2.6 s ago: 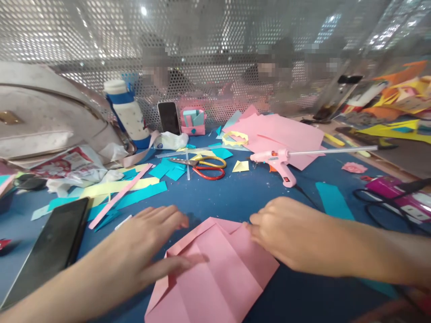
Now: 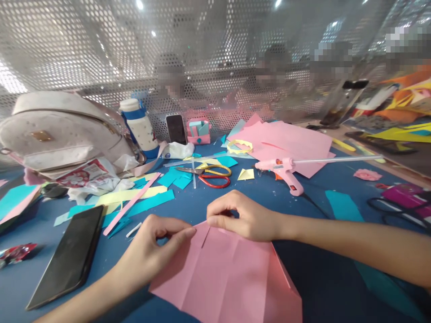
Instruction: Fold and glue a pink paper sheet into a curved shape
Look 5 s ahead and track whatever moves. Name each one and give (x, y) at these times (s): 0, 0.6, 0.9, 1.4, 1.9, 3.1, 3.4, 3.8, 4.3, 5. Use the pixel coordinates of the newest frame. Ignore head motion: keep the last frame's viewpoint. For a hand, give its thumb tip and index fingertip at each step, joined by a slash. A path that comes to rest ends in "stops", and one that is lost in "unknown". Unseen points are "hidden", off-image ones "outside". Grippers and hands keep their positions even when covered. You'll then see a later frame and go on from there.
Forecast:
creased pink paper sheet: (228, 276) (223, 267) (211, 272) (201, 257) (183, 208) (209, 252) (223, 265) (223, 271) (217, 255) (217, 257)
left hand: (197, 227)/(187, 255) (190, 225)/(198, 203) (187, 215)/(190, 223) (183, 201)/(177, 218) (148, 174)/(150, 181) (186, 206)/(181, 214) (185, 219)/(188, 224) (185, 226)/(190, 227) (183, 217)/(183, 221) (185, 222)/(183, 224)
right hand: (207, 223)/(224, 233) (204, 208)/(219, 217) (203, 238)/(206, 224) (204, 235)/(220, 220) (222, 180)/(214, 176) (214, 210)/(218, 205) (225, 209)/(221, 216) (213, 251)/(197, 224) (219, 216)/(210, 216) (211, 213)/(205, 217)

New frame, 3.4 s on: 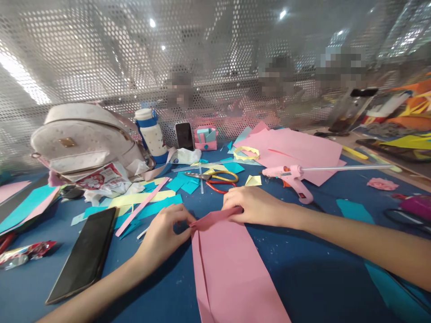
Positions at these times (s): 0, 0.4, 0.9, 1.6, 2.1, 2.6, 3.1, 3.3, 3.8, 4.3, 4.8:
creased pink paper sheet: (232, 271) (232, 277) (226, 261) (225, 263) (243, 268) (243, 263) (240, 271) (238, 279) (234, 255) (229, 260) (231, 258)
left hand: (194, 224)/(197, 229) (194, 230)/(199, 232) (191, 222)/(192, 225) (193, 226)/(191, 229) (196, 232)/(188, 239) (203, 296)/(219, 265) (197, 276)/(219, 263) (203, 293)/(213, 267) (198, 276)/(213, 267) (194, 272)/(214, 265) (197, 274)/(213, 266)
right hand: (234, 215)/(229, 221) (222, 256)/(206, 228) (227, 222)/(218, 221) (219, 219)/(213, 223) (199, 228)/(204, 230) (199, 228)/(201, 234) (202, 234)/(205, 242) (207, 243)/(207, 247) (210, 259)/(199, 246) (217, 256)/(193, 236) (238, 234)/(216, 224)

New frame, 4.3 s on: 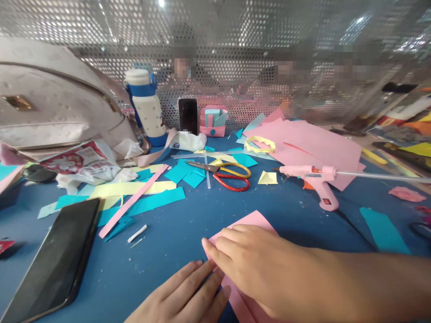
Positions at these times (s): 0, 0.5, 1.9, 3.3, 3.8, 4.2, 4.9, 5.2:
creased pink paper sheet: (253, 287) (254, 284) (271, 295) (269, 307) (256, 292) (254, 290) (252, 282) (253, 286)
left hand: (209, 306)/(231, 290) (212, 306)/(230, 291) (200, 310)/(234, 296) (203, 252)/(214, 246) (211, 232)/(213, 238) (211, 226)/(213, 224) (216, 221)/(214, 231) (211, 222)/(227, 224)
right hand: (233, 276)/(202, 247) (259, 247)/(230, 232) (235, 219)/(236, 227) (264, 232)/(256, 228) (259, 221)/(257, 228) (253, 217)/(254, 220) (251, 217)/(253, 218) (256, 215)/(254, 222)

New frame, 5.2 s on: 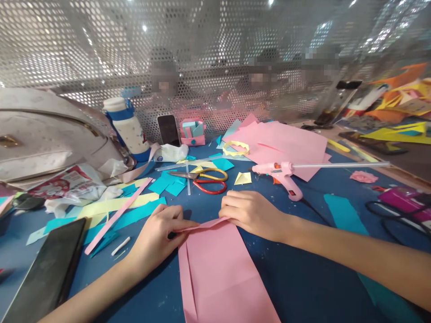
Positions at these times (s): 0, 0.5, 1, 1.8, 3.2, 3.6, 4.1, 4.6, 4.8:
creased pink paper sheet: (222, 276) (222, 272) (221, 276) (218, 283) (223, 283) (182, 201) (221, 290) (216, 285) (217, 283)
left hand: (187, 225)/(201, 224) (184, 232)/(200, 226) (172, 236)/(190, 229) (156, 261)/(188, 249) (197, 257)/(188, 245) (182, 232)/(181, 226) outside/(225, 305) (197, 243)/(192, 241) (192, 245)/(187, 255)
right hand: (224, 213)/(225, 219) (233, 222)/(222, 223) (252, 216)/(224, 216) (203, 229)/(183, 231) (258, 253)/(269, 259) (244, 244)/(225, 225) (231, 240)/(236, 239) (228, 236)/(236, 235) (227, 236)/(230, 235)

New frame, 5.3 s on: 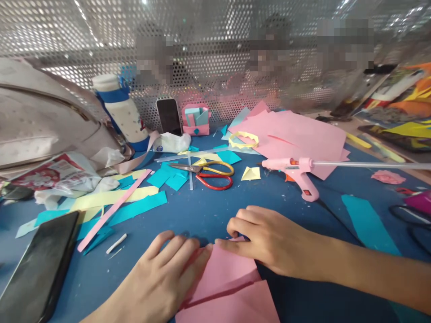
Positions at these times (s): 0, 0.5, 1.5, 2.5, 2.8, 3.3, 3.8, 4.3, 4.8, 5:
creased pink paper sheet: (226, 287) (222, 280) (227, 305) (225, 316) (223, 318) (206, 272) (199, 264) (190, 291) (191, 286) (191, 261)
left hand: (193, 260)/(204, 258) (180, 276)/(193, 257) (181, 287)/(218, 266) (182, 292)/(199, 250) (196, 293)/(206, 258) (199, 257)/(198, 233) (185, 271)/(194, 236) (180, 274)/(193, 237) (175, 266)/(178, 248) (170, 268)/(184, 231)
right hand: (241, 243)/(222, 244) (271, 242)/(240, 237) (254, 257)/(227, 247) (260, 248)/(257, 254) (246, 262)/(249, 249) (238, 233)/(252, 245) (249, 244)/(245, 240) (252, 287)/(244, 289) (258, 271)/(247, 280) (254, 250)/(237, 253)

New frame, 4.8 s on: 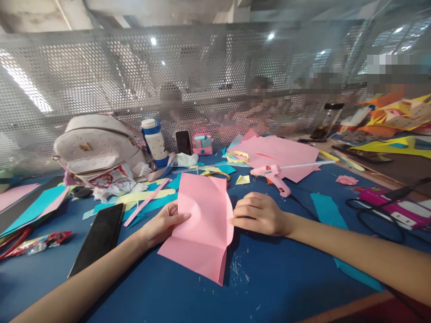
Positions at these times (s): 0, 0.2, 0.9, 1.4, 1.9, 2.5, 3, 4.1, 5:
creased pink paper sheet: (201, 226) (200, 216) (204, 203) (201, 212) (193, 196) (194, 201) (191, 201) (199, 203) (193, 209)
left hand: (192, 214)/(193, 210) (191, 212)/(196, 202) (188, 218)/(193, 201) (187, 219)/(188, 204) (186, 205)/(189, 200) (182, 204)/(186, 200) (182, 204)/(186, 203) (189, 213)/(193, 212) (190, 213)/(193, 198)
right hand: (237, 219)/(231, 223) (237, 211)/(227, 214) (228, 197)/(220, 173) (218, 201)/(214, 198) (199, 237)/(200, 215) (199, 237)/(200, 223) (198, 243)/(200, 222) (202, 233)/(202, 230) (215, 205)/(214, 211)

